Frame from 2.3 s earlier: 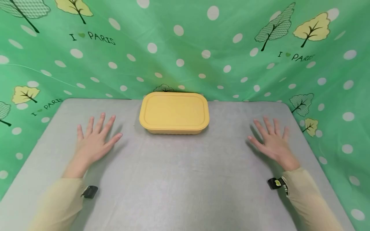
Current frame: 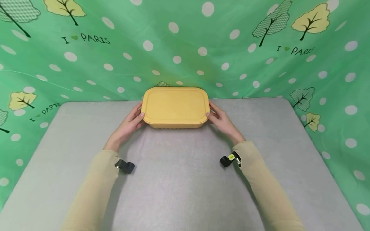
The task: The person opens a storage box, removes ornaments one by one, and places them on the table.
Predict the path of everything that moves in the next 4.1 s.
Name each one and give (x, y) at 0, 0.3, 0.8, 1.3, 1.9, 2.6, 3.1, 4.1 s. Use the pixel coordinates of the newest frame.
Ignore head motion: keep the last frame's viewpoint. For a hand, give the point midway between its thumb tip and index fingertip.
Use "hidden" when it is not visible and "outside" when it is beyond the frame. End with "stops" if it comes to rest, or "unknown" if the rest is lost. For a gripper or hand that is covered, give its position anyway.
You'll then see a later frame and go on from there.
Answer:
yellow box lid: (176, 105) (175, 104) (175, 103) (175, 119) (176, 134) (174, 150) (173, 152) (171, 153)
left hand: (139, 107) (139, 105) (136, 103) (136, 118) (136, 131) (133, 143) (136, 146) (134, 144)
right hand: (206, 107) (206, 106) (208, 104) (209, 117) (210, 131) (207, 142) (206, 145) (205, 147)

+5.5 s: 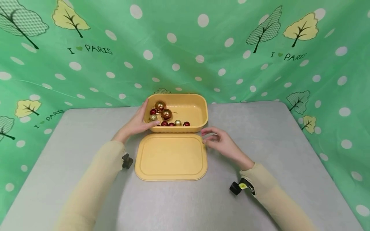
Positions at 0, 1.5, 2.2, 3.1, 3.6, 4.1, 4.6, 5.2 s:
large bronze ball ornament: (166, 114) (166, 114) (164, 114) (162, 113) (167, 111) (177, 113) (194, 113) (212, 116)
right hand: (201, 138) (167, 112) (160, 113) (160, 112) (166, 109) (176, 111) (194, 110) (211, 115)

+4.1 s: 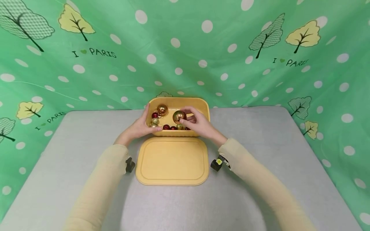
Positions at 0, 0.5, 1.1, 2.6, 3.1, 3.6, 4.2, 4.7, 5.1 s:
large bronze ball ornament: (179, 117) (197, 117) (214, 120) (223, 127) (220, 128) (217, 129) (222, 125) stops
right hand: (179, 115) (196, 114) (213, 119) (221, 127) (222, 127) (219, 129) (224, 125) (226, 123) (219, 117)

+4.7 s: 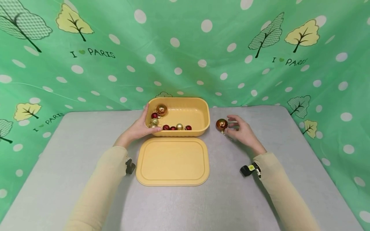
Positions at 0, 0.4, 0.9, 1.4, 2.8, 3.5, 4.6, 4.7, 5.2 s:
small gold ball ornament: (180, 127) (180, 127) (180, 127) (180, 127) (178, 123) (184, 120) (216, 125) (218, 125) (229, 125)
right hand: (226, 123) (219, 117) (198, 119) (182, 122) (174, 122) (182, 119) (215, 125) (218, 125) (228, 125)

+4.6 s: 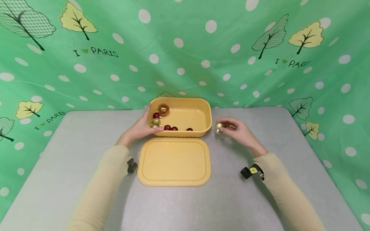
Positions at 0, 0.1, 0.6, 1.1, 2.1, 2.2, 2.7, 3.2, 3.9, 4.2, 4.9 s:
small gold ball ornament: (219, 126) (221, 125) (231, 126) stops
right hand: (217, 125) (220, 125) (230, 126) (232, 127) (232, 125) (232, 125) (234, 121) (218, 123) (196, 126) (190, 126) (184, 124)

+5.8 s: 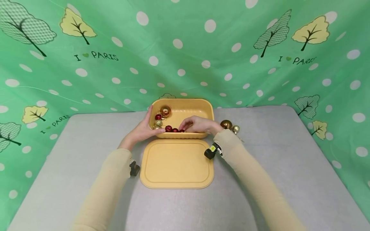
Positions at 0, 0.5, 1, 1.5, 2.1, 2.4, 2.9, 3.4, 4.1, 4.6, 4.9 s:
small red ball ornament: (182, 130) (179, 127) (179, 121) (187, 115) (202, 114) (214, 114) (231, 117) (241, 124) (243, 129) stops
right hand: (180, 132) (177, 126) (177, 119) (182, 116) (197, 113) (212, 113) (230, 117) (240, 123) (242, 128) (241, 128) (245, 125)

